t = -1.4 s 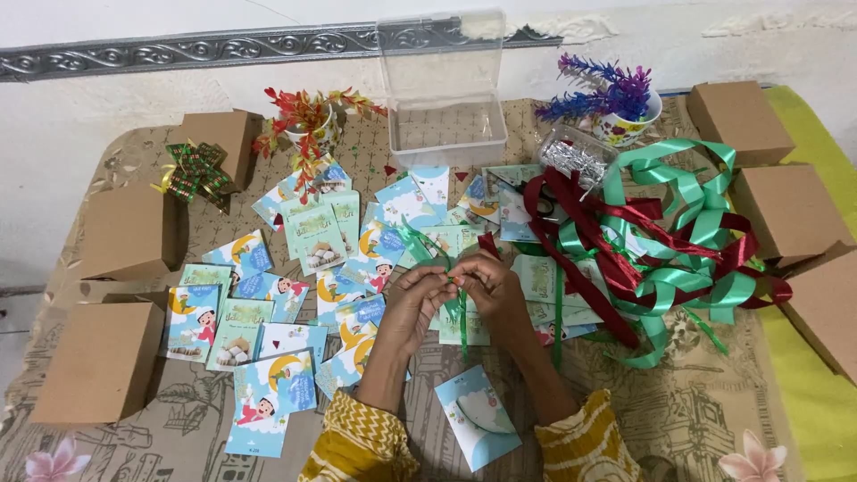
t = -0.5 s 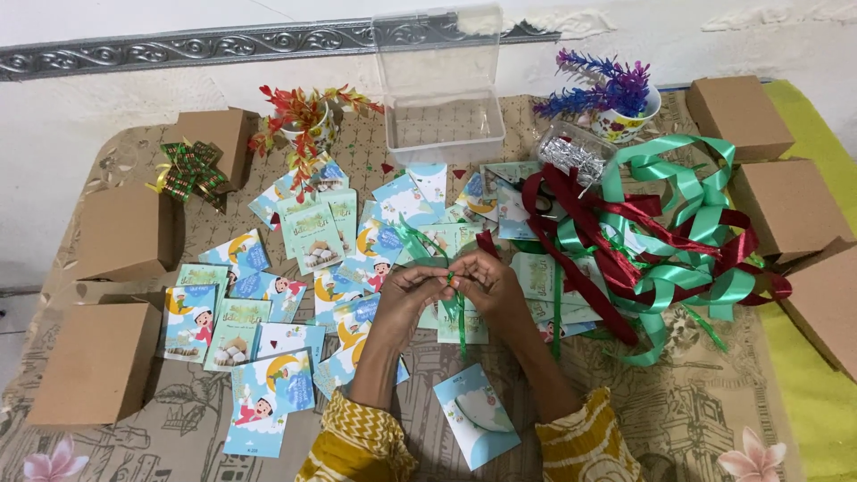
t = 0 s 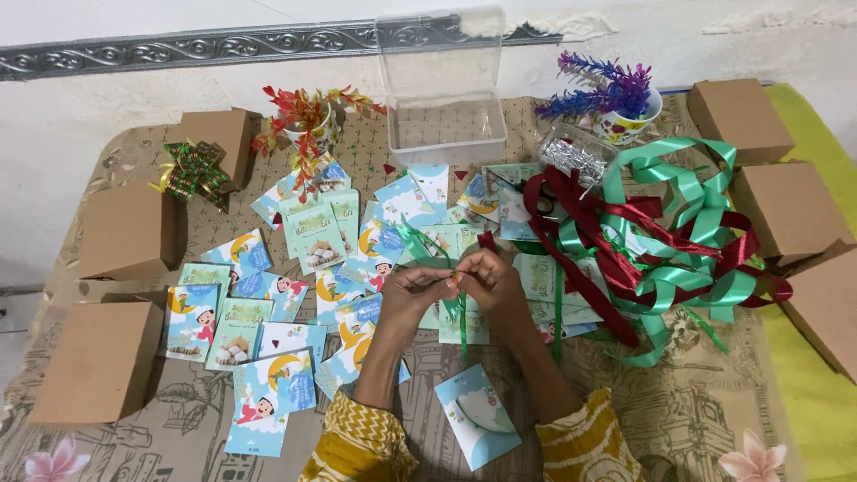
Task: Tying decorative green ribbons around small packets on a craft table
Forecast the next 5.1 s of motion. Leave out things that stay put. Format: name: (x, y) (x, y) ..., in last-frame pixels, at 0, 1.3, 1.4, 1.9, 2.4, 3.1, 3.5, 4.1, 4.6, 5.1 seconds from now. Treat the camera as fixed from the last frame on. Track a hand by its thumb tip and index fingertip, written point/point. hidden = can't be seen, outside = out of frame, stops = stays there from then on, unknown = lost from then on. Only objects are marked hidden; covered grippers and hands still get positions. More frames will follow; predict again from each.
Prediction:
left hand: (455, 280)/(456, 273) (450, 281)/(449, 275) (451, 280)/(452, 274) (452, 275)/(456, 269) (454, 276)/(459, 268) (448, 271)/(449, 266) (452, 273)/(453, 266) (440, 269)/(441, 267) (452, 272)/(453, 267) (435, 274)/(448, 271)
right hand: (456, 274)/(456, 272) (455, 282)/(456, 279) (456, 282)/(457, 276) (463, 279)/(460, 275) (465, 279)/(463, 274) (456, 273)/(452, 267) (459, 273)/(456, 268) (462, 271)/(461, 265) (462, 266)/(460, 257) (486, 255)/(478, 256)

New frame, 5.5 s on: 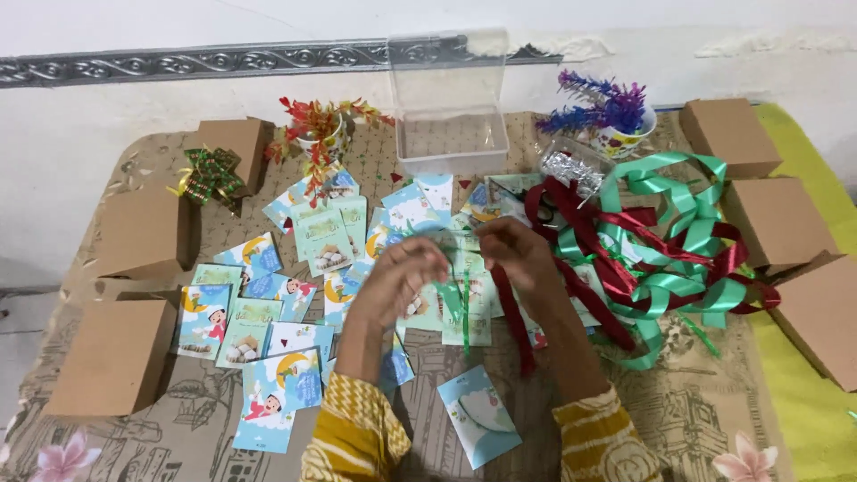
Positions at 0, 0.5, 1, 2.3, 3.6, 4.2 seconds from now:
short thin green ribbon: (455, 236) (439, 224) (447, 221) (449, 209) stops
left hand: (432, 255)/(441, 253) (416, 214)/(420, 210) (418, 207)/(423, 200) (435, 214)/(437, 210) (451, 222)/(446, 211) (450, 222)/(444, 207)
right hand: (486, 243)/(478, 235) (451, 227)/(449, 232) (455, 229)/(458, 229) (455, 213)/(454, 210) stops

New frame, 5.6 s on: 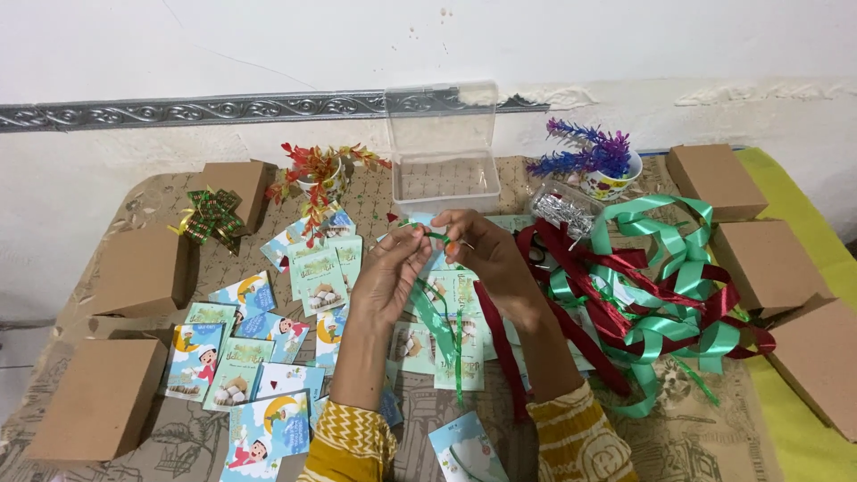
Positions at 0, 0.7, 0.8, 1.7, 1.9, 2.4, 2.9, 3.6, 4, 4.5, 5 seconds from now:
short thin green ribbon: (435, 236) (441, 232) (441, 233) (438, 231) (436, 231) (438, 234) (436, 240) (442, 245) stops
left hand: (419, 237)/(418, 231) (440, 245)/(436, 238) (439, 244)/(433, 239) (438, 238)/(432, 231) (435, 235)/(429, 229) (434, 239)/(434, 226) (433, 238)/(432, 227) (441, 245)/(442, 236) (444, 256)/(444, 247) (451, 252)/(451, 240) (440, 257)/(443, 233)

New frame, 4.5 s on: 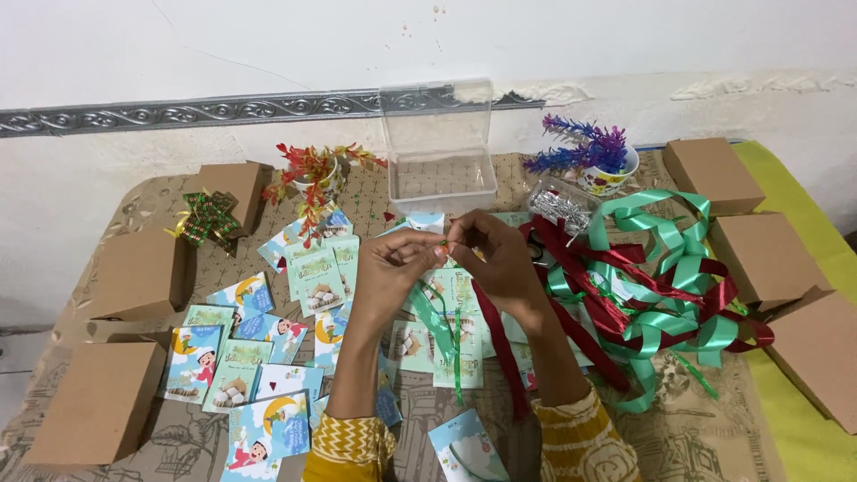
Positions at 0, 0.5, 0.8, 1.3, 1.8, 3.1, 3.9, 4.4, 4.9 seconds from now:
short thin green ribbon: (446, 249) (444, 245) (449, 264) (435, 262) (440, 256) (436, 232) (435, 232) (435, 236) (435, 249)
left hand: (447, 250)/(447, 238) (436, 255)/(439, 230) (426, 288)/(438, 283) (403, 261)/(409, 265) (399, 240)/(408, 244) (435, 238)/(432, 231) (433, 235)/(430, 229) (436, 245)/(428, 237) (434, 256)/(432, 245)
right hand: (451, 245)/(448, 241) (457, 234)/(452, 231) (478, 232)/(469, 229) (467, 264)/(462, 269) (466, 273)/(464, 275) (448, 234)/(444, 227) (444, 232)/(440, 228) (446, 235)/(440, 233) (445, 244)/(439, 249)

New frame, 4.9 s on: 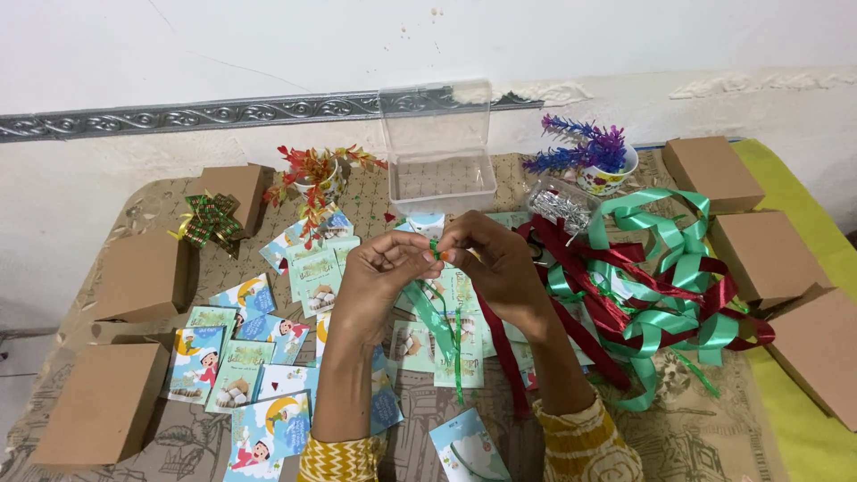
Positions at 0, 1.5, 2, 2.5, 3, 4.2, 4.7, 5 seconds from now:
short thin green ribbon: (434, 249) (437, 262) (441, 263) (446, 257) (452, 250) (448, 254) (444, 248) (447, 246)
left hand: (433, 256)/(431, 246) (432, 264)/(434, 255) (434, 265)/(436, 254) (450, 266)/(445, 252) (448, 254)/(450, 243) (438, 257)/(435, 250) (439, 255)/(437, 246) (442, 253)/(440, 243)
right hand: (444, 245)/(438, 249) (443, 253)/(440, 264) (451, 255)/(445, 267) (457, 255)/(449, 250) (463, 246)/(456, 242) (460, 244)/(449, 236) (456, 249)/(448, 244) (456, 247)/(451, 244)

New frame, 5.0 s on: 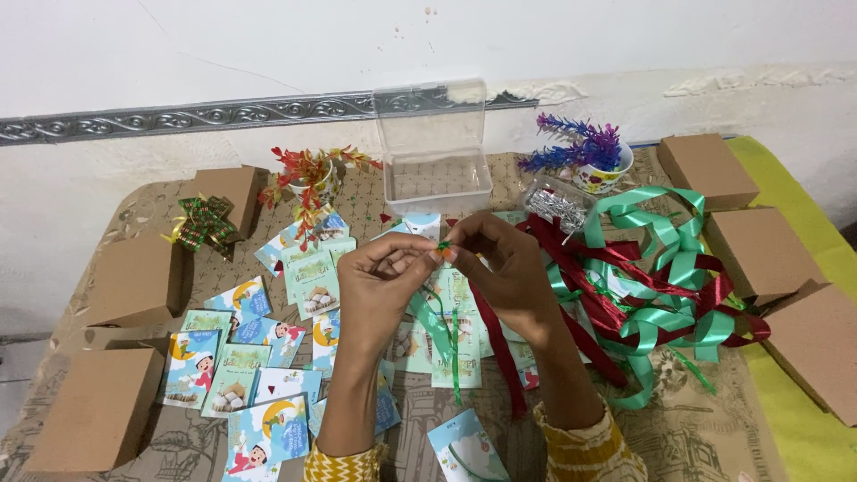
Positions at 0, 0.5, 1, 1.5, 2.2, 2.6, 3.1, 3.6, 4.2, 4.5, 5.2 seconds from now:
right hand: (451, 247)/(447, 245) (450, 251)/(445, 245) (457, 240)/(453, 238) (455, 242)/(450, 240) (460, 240)/(450, 239) (467, 236)/(456, 234) (458, 232)/(446, 234) (459, 239)/(452, 236) (459, 235)/(452, 231) (458, 233)/(450, 233) (454, 239)/(446, 237)

